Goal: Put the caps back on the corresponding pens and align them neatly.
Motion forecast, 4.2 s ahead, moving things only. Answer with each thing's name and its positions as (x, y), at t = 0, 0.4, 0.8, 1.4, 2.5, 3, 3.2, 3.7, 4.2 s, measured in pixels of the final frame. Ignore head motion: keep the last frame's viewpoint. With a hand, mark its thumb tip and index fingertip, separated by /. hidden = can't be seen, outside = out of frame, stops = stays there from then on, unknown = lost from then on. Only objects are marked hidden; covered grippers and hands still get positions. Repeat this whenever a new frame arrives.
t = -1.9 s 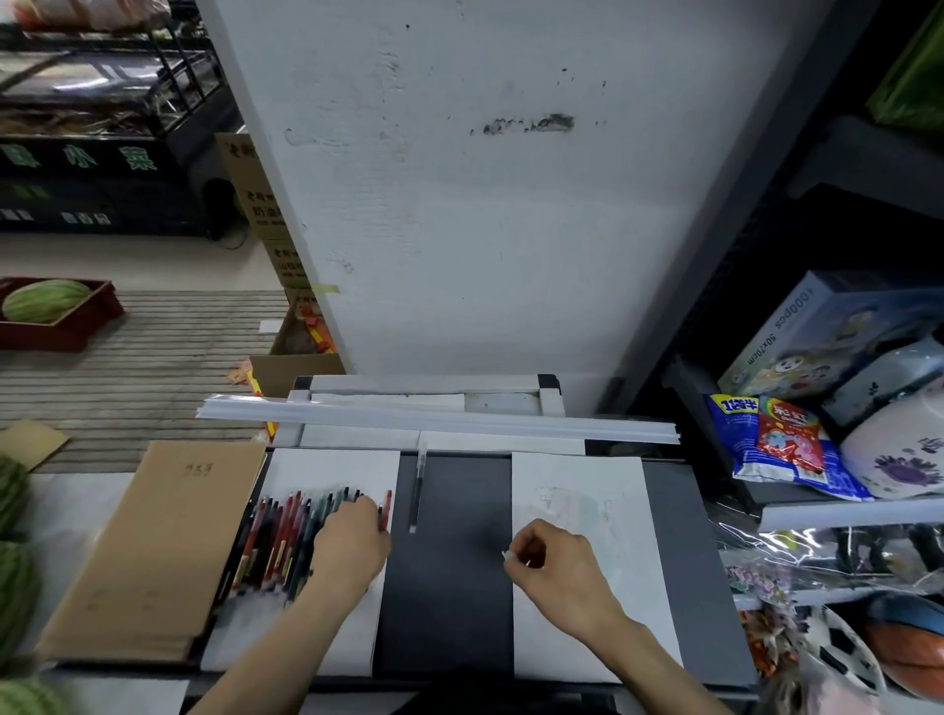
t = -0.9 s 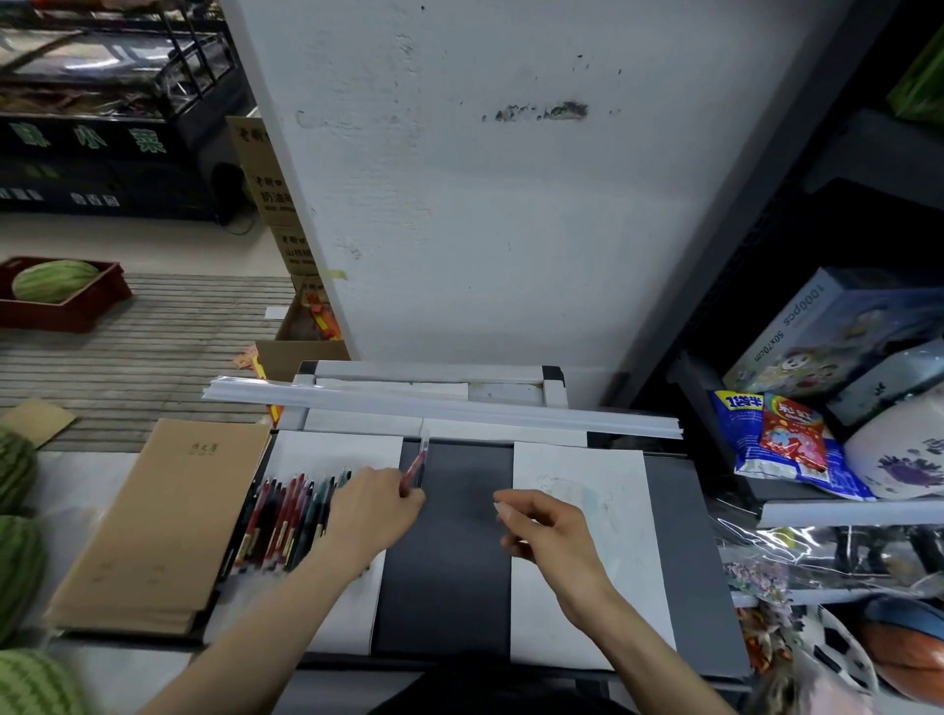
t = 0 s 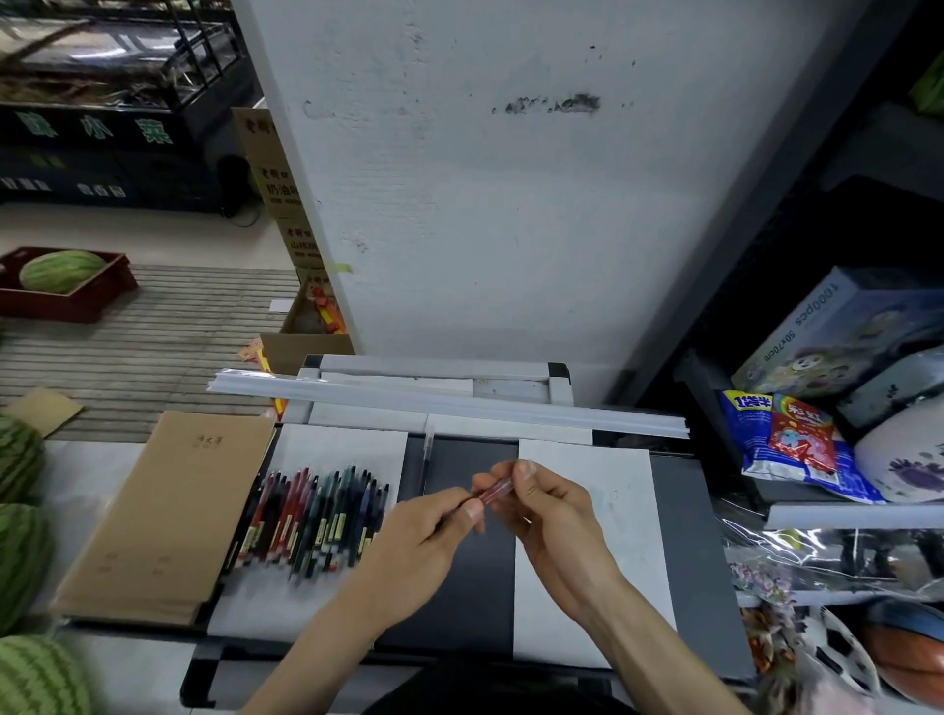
red pen: (484, 498) (490, 501) (446, 470) (426, 461) (423, 482) stops
black pen: hidden hidden hidden hidden (394, 504) (445, 501) (475, 515) (483, 514) (489, 512)
clear pen cap: (503, 485) (511, 484) (461, 451) (426, 437) (426, 445) stops
clear pen cap: hidden hidden hidden hidden (543, 524) (532, 500) (524, 483) (504, 495) (505, 485)
left hand: (475, 501)/(477, 533) (494, 498)/(504, 535) (430, 491)/(446, 490) (414, 476)/(413, 475) (392, 523)/(379, 525) (444, 511)/(449, 527) (478, 516)/(486, 536) (481, 518)/(497, 545) (501, 520)/(487, 548)
right hand: (521, 464)/(493, 474) (526, 460)/(499, 477) (554, 544)/(554, 526) (576, 586)/(562, 558) (538, 531)/(527, 522) (534, 491)/(521, 483) (537, 478)/(526, 471) (518, 486)/(516, 482) (519, 468)/(517, 464)

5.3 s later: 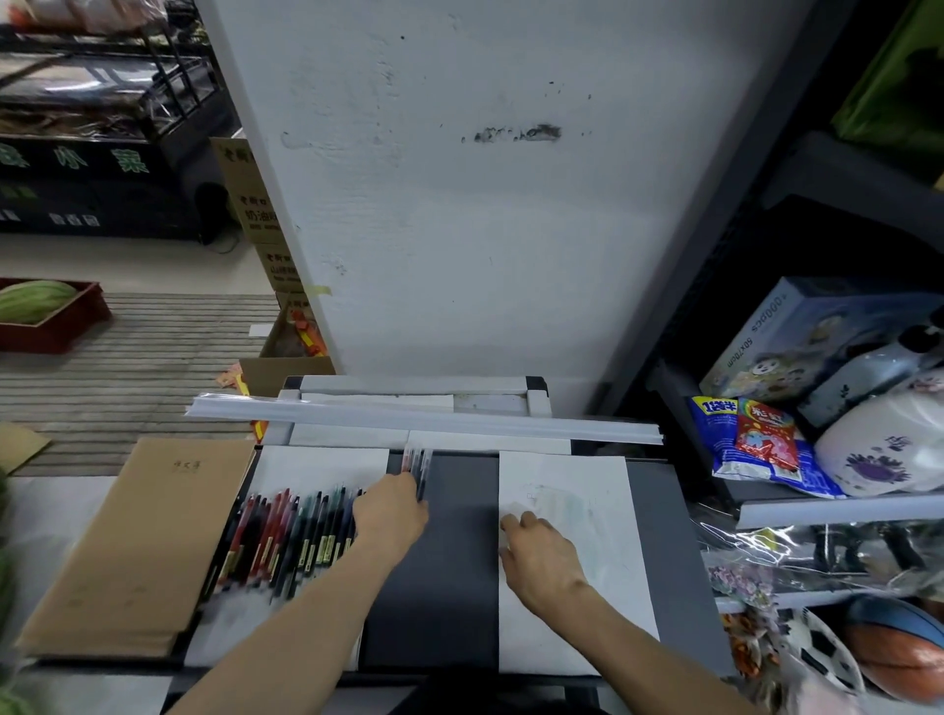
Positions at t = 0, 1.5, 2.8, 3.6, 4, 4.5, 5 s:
black pen: (415, 467) (407, 490) stops
blue pen: hidden (378, 518) (446, 537) (425, 536) (427, 499) (426, 496) (421, 494)
clear pen cap: hidden (480, 534) (465, 512) (436, 491) (433, 463) stops
left hand: (423, 495)/(406, 496) (376, 524)/(374, 543) (444, 534)/(458, 564) (434, 519)/(428, 515) (429, 491)/(419, 494) (431, 484)/(422, 480) (363, 523)/(360, 529)
right hand: (511, 543)/(508, 523) (481, 533)/(475, 519) (467, 508)/(466, 500) (512, 541)/(512, 530) (539, 577)/(529, 545) (544, 576)/(528, 549) (546, 561)/(527, 555)

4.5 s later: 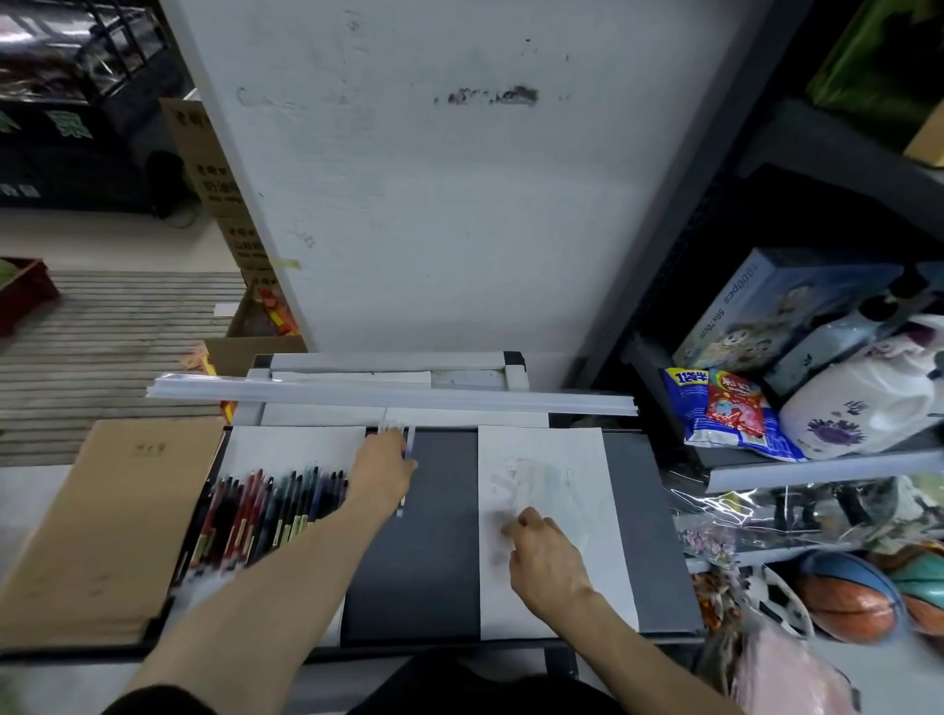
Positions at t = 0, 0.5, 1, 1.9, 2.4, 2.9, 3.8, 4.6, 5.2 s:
black pen: hidden (338, 542) (348, 505) (431, 511) (421, 502) (391, 538) (404, 473) (414, 473) (414, 473)
clear pen cap: hidden hidden (501, 520) (450, 486) (441, 485) (432, 492) hidden (421, 439) (421, 439)
left hand: (410, 460)/(401, 457) (341, 501)/(338, 507) (344, 525)/(334, 533) (424, 518)/(439, 530) (417, 514)/(432, 530) (418, 524)/(431, 538) (406, 457)/(406, 444) (356, 487)/(350, 490) (332, 520)/(323, 522)
right hand: (524, 545)/(508, 520) (525, 531)/(507, 526) (493, 528)/(487, 516) (463, 471)/(455, 468) (447, 479)/(443, 474) (433, 486)/(431, 482) (521, 540)/(516, 517) (548, 544)/(518, 518) (482, 507)/(477, 499)

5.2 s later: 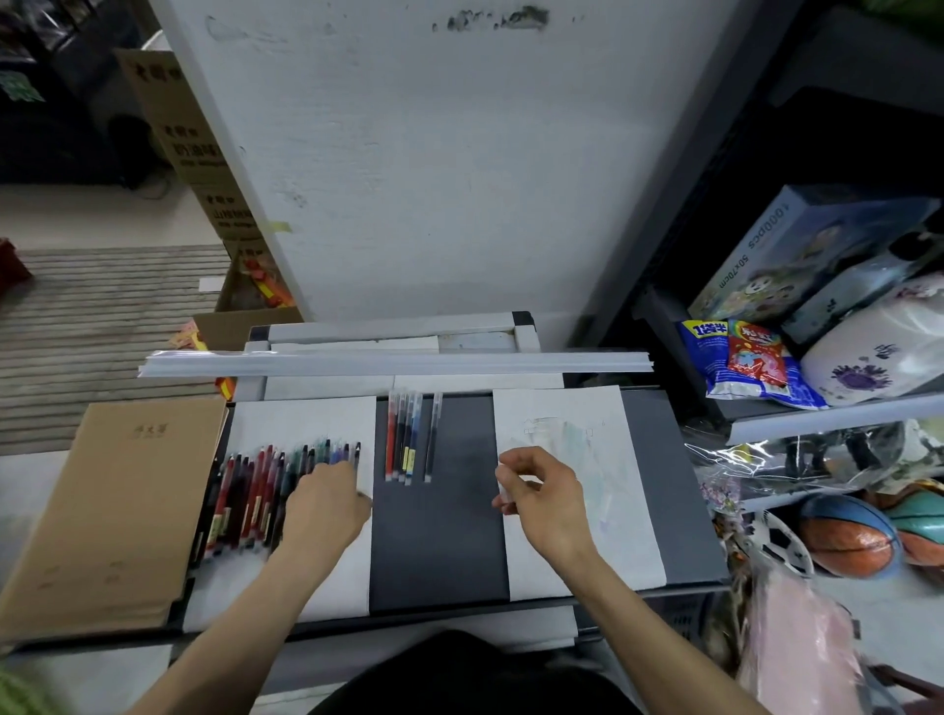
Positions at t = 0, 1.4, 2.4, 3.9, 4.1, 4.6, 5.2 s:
dark pen: (354, 458) (453, 497) (421, 421) hidden hidden hidden hidden
blue pen: hidden hidden hidden (308, 469) (310, 469) (431, 482) (448, 491)
clear pen cap: (503, 486) (470, 487) hidden hidden hidden hidden hidden
clear pen cap: hidden hidden hidden (497, 514) (484, 513) (486, 461) (471, 466)
left hand: (350, 493)/(341, 495) (436, 499)/(449, 527) (440, 428)/(437, 419) (329, 499)/(319, 508) (324, 506)/(318, 517) (417, 489)/(416, 513) (442, 489)/(440, 532)
right hand: (507, 472)/(501, 464) (481, 463)/(463, 479) (567, 530)/(551, 499) (500, 514)/(499, 499) (489, 515)/(489, 495) (500, 447)/(483, 442) (488, 448)/(468, 443)

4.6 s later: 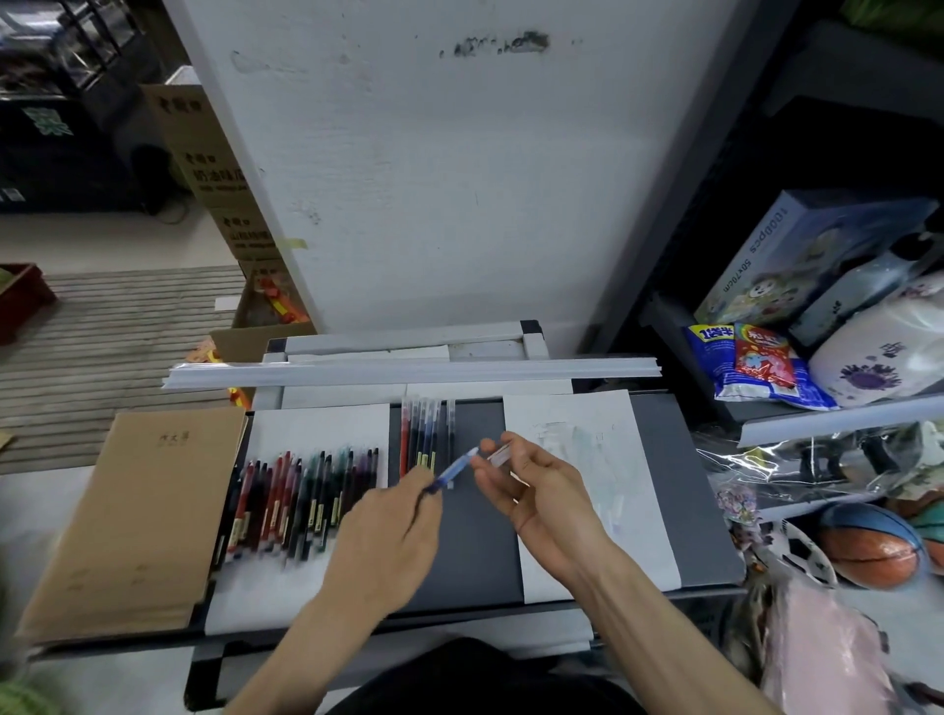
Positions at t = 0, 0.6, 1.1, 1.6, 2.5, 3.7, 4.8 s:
blue pen: (447, 475) (464, 481) (473, 507) (451, 472) (453, 442) stops
black pen: hidden hidden hidden hidden hidden (367, 464) (469, 497)
clear pen cap: (499, 456) (484, 458) (489, 452) (455, 434) (456, 410) stops
clear pen cap: hidden hidden hidden hidden hidden (509, 516) (495, 475)
left hand: (432, 487)/(432, 509) (456, 485)/(455, 527) (475, 504)/(481, 535) (449, 477)/(438, 492) (441, 456)/(442, 459) (359, 488)/(351, 508) (456, 501)/(456, 538)
right hand: (512, 446)/(494, 441) (500, 446)/(481, 441) (498, 440)/(484, 431) (573, 526)/(569, 502) (594, 545)/(565, 514) (512, 513)/(509, 522) (496, 464)/(481, 472)

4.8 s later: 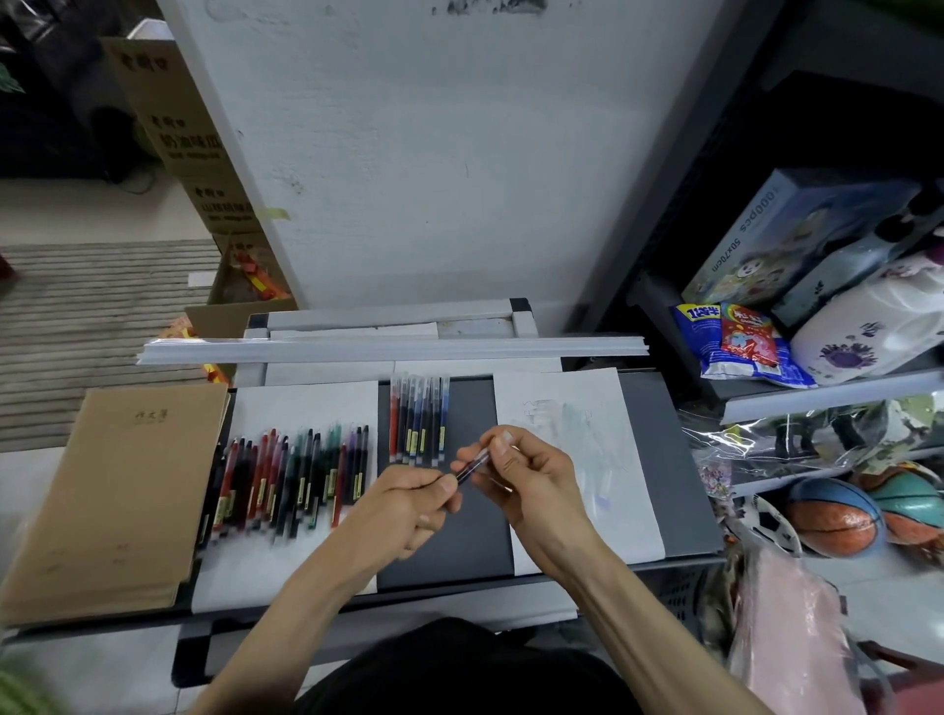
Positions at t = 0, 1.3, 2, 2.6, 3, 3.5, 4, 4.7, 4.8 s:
black pen: (465, 472) (436, 403) hidden hidden hidden hidden hidden hidden hidden
black pen: hidden hidden hidden (363, 452) (358, 448) (448, 473) (462, 473) stops
clear pen cap: hidden hidden hidden (552, 499) (513, 470) (501, 450) (503, 446) (489, 443) (490, 439)
left hand: (451, 477)/(451, 512) (450, 425)/(449, 415) (419, 448)/(413, 447) (367, 477)/(343, 476) (351, 485)/(340, 489) (422, 484)/(428, 503) (438, 485)/(435, 516) (455, 480)/(464, 512) (466, 479)/(479, 512)
right hand: (492, 439)/(478, 447) (585, 515)/(574, 493) (629, 567)/(592, 527) (552, 503)/(531, 491) (505, 482)/(508, 463) (512, 441)/(513, 438) (516, 429)/(498, 429) (496, 430)/(478, 429) (499, 421)/(478, 416)

